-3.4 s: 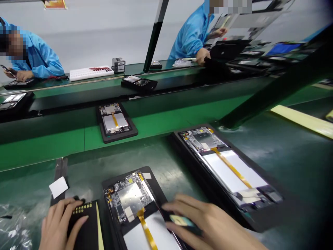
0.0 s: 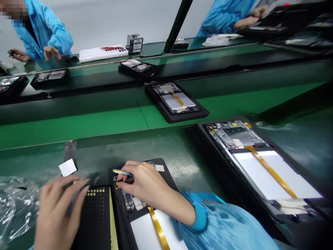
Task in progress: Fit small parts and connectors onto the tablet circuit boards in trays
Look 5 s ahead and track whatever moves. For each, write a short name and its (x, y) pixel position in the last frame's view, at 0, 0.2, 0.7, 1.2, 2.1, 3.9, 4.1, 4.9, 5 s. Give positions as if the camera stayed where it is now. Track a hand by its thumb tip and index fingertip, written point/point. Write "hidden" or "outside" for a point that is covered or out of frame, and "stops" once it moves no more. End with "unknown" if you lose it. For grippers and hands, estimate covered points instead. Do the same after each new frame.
teal tweezers with cream end: (123, 173) (122, 170) (121, 167) (123, 165) (123, 167) (123, 168) (123, 168) (118, 182) (117, 181)
right hand: (123, 182)/(120, 182) (123, 182)/(119, 182) (123, 182)/(118, 182) (122, 179)/(120, 176) (124, 177)/(121, 180) (118, 176)/(120, 178) (119, 179)/(120, 178) (123, 179)/(121, 179) (124, 178)/(122, 179)

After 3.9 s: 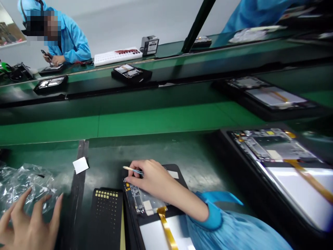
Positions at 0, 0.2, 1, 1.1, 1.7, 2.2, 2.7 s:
teal tweezers with cream end: (134, 170) (133, 170) (128, 184) (127, 182) (130, 179) (129, 179) (132, 175)

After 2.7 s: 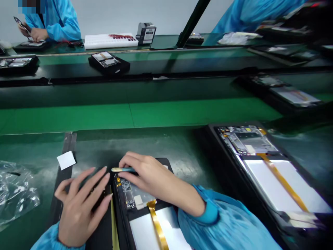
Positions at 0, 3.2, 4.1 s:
teal tweezers with cream end: (124, 169) hidden (158, 163)
small white square pad sheet: (66, 160) (91, 201) (69, 165)
left hand: (105, 192)/(111, 176) (86, 196)/(85, 195) (126, 201)/(127, 183)

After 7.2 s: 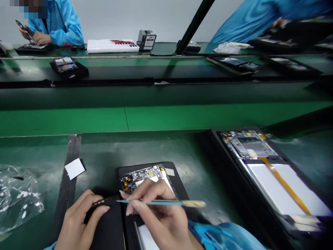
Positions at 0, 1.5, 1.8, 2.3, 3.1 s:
teal tweezers with cream end: (161, 203) (151, 167) (151, 167) (151, 169) (155, 160)
black sticker sheet with yellow backing: (108, 226) (94, 204) stops
left hand: (105, 206)/(106, 207) (122, 214)/(123, 202) (125, 214)/(126, 203) (126, 212)/(126, 205) (115, 211)/(119, 208)
right hand: (136, 203)/(141, 211) (135, 172)/(144, 172) (134, 173)/(143, 172) (135, 174)/(142, 172) (143, 162)/(150, 158)

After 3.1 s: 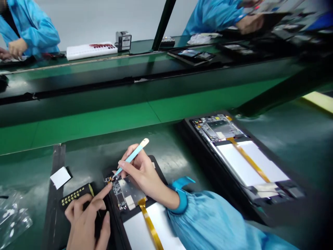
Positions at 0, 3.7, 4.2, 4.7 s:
teal tweezers with cream end: (131, 158) (175, 184) (131, 171) (128, 173)
left hand: (102, 212)/(106, 209) (100, 217)/(104, 198) (114, 180)/(113, 184) (114, 180)/(113, 186)
right hand: (118, 161)/(128, 157) (166, 189)/(168, 189) (133, 171)/(129, 171) (135, 172)/(130, 171)

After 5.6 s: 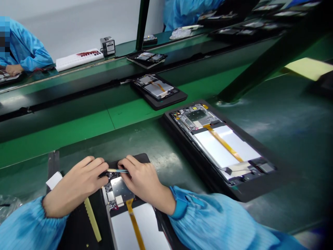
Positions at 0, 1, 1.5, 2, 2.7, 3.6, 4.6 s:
teal tweezers with cream end: (118, 171) (117, 171) (123, 171) (121, 167) (110, 170) (107, 165) (108, 162)
left hand: (103, 176)/(102, 181) (79, 180)/(87, 182) outside (51, 223)/(52, 212) (100, 180)/(99, 171) stops
right hand: (122, 168)/(119, 169) (124, 168)/(119, 169) (121, 168)/(120, 167) (119, 169)/(116, 169) (108, 181)/(107, 176) (108, 180)/(107, 173) (107, 177)/(106, 174)

